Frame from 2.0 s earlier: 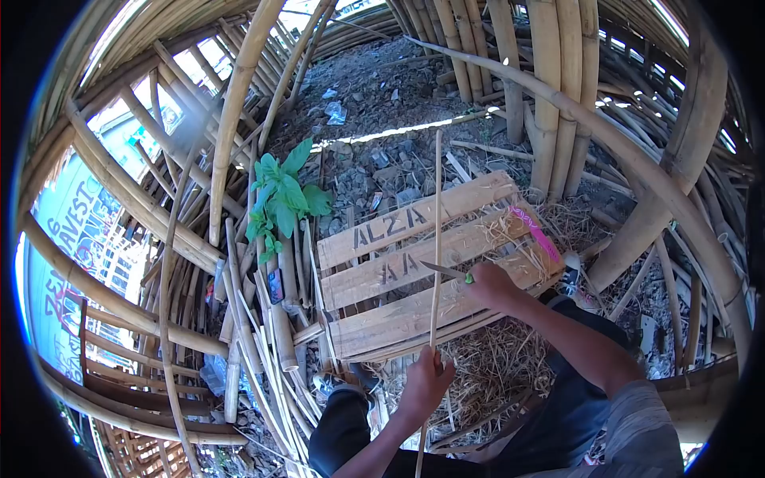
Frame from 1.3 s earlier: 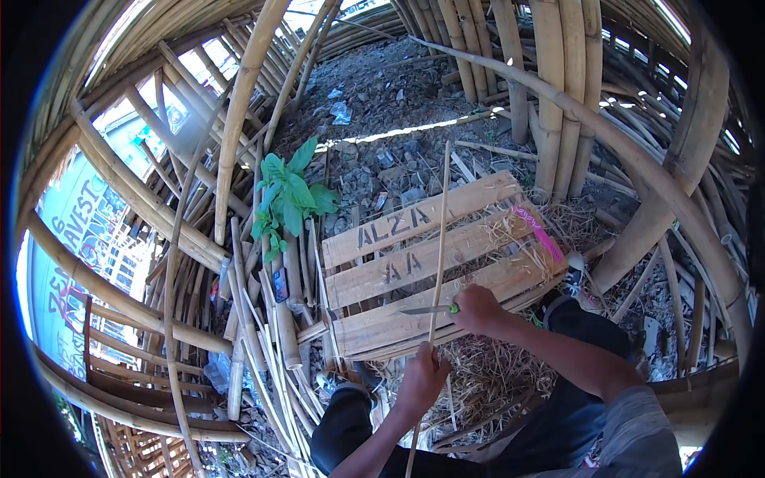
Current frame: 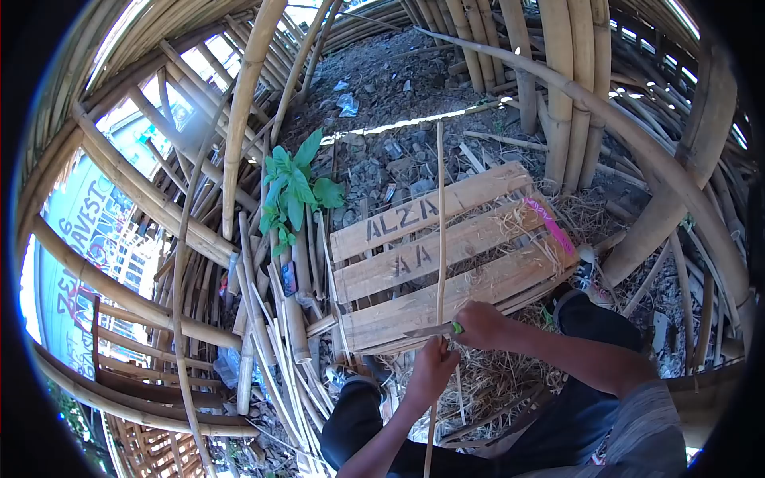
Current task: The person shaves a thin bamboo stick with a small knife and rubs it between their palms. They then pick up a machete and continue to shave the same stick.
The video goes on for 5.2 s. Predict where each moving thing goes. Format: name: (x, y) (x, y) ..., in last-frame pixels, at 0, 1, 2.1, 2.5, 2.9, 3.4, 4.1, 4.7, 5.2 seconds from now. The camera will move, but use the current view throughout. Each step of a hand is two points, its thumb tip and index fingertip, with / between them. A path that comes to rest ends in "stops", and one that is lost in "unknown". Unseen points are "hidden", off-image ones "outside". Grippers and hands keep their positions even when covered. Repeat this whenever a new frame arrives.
thin bamboo stick: (441, 299) (442, 295) (438, 298) (438, 299) (425, 281) (431, 282) (436, 284) stops
small green-handled knife: (443, 330) (450, 301) (440, 323) (442, 323) (435, 340) (436, 338) (441, 326) (441, 325) (448, 304)
right hand: (453, 330)/(464, 325) (460, 306)/(473, 299) (452, 332)/(464, 327) (449, 334)/(462, 329) (446, 347)/(457, 340) (449, 344)/(461, 337) (453, 332)/(463, 326) (454, 335)/(464, 327) (458, 310)/(469, 307)

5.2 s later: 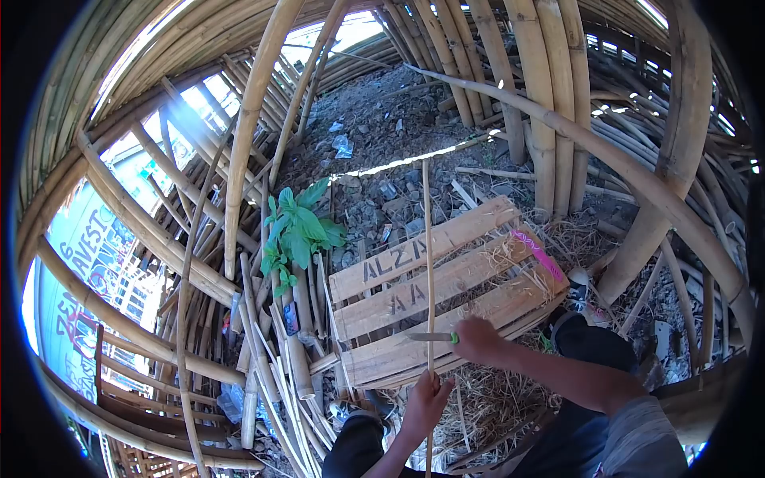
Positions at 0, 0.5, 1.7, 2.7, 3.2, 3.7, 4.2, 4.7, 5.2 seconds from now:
thin bamboo stick: (432, 318) (432, 328) (439, 333) (427, 326) (430, 331) (433, 332) (435, 339) (436, 340) hidden
small green-handled knife: (442, 337) (440, 336) (446, 320) (430, 371) (434, 366) stops
right hand: (452, 343)/(462, 339) (451, 341)/(465, 337) (457, 330)/(467, 329) (445, 374)/(456, 369) (449, 372)/(459, 367) (447, 366)/(458, 362) (447, 371)/(458, 366) stops

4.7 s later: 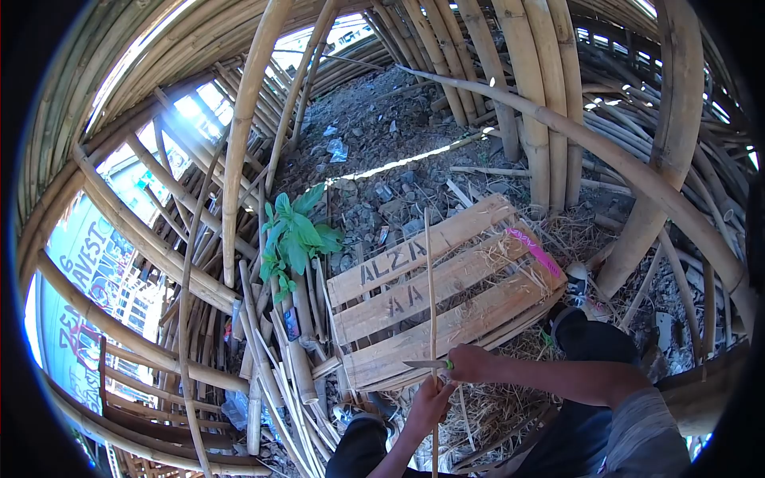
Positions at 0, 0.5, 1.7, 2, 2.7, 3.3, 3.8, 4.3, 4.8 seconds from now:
small green-handled knife: (439, 364) (438, 364) (439, 366) (439, 365) (433, 368) (448, 314) (451, 307) (451, 317) (447, 327)
right hand: (449, 373)/(457, 366) (448, 374)/(458, 368) (449, 374)/(458, 366) (449, 373)/(460, 368) (449, 369)/(458, 363) (460, 324)/(468, 324) (462, 315)/(472, 312) (462, 328)/(471, 325) (460, 333)/(472, 329)

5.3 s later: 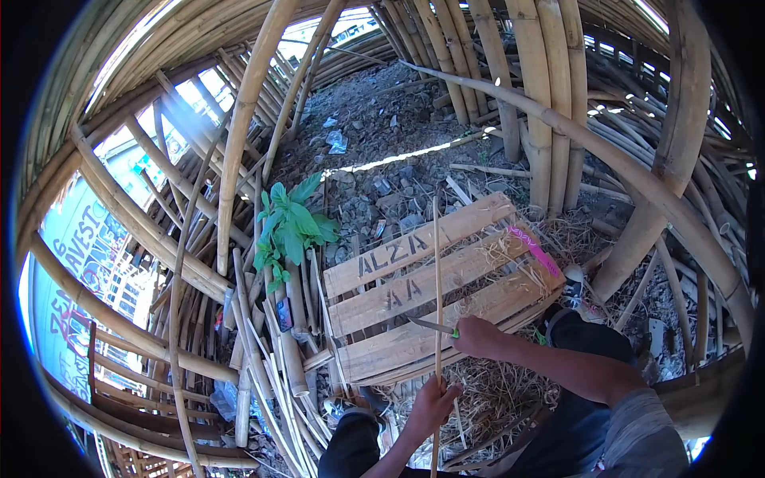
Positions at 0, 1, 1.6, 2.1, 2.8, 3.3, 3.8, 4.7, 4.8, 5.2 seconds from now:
small green-handled knife: (443, 329) (449, 315) (438, 346) (438, 349) (438, 355) (441, 337) (441, 338) (439, 351) stops
right hand: (453, 342)/(463, 335) (462, 323)/(471, 320) (457, 352)/(463, 346) (456, 354)/(461, 350) (452, 360)/(458, 354) (455, 342)/(463, 340) (456, 347)/(463, 345) (453, 356)/(459, 349) stops

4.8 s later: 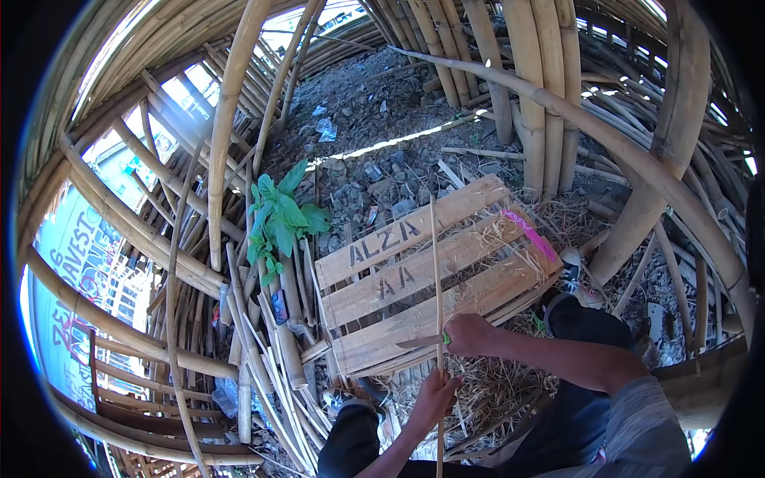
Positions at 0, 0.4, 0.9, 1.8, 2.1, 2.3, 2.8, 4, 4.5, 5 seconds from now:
small green-handled knife: (434, 341) (435, 339) (436, 339) (436, 340) (436, 340) (436, 340) (436, 340) (442, 311) (444, 309) (435, 330)

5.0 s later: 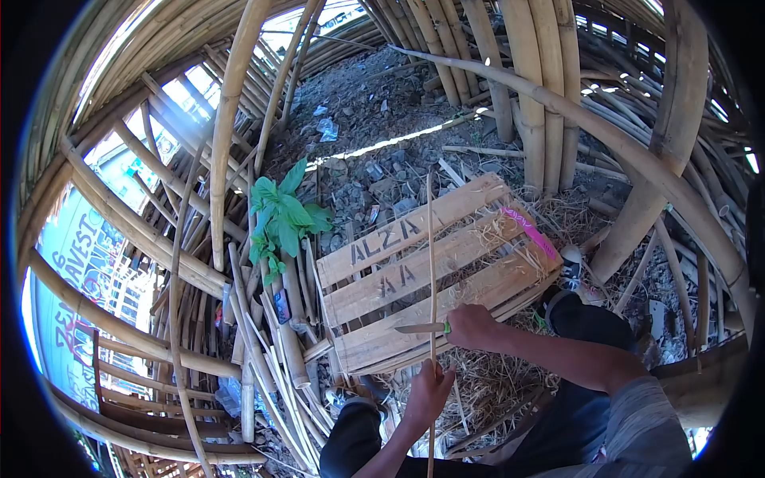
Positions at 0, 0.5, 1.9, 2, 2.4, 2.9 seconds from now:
small green-handled knife: (435, 327) (449, 295) (435, 328) (436, 328) (432, 337) (433, 335)
right hand: (451, 334)/(460, 328) (460, 308)/(468, 306) (452, 338)/(459, 334) stops

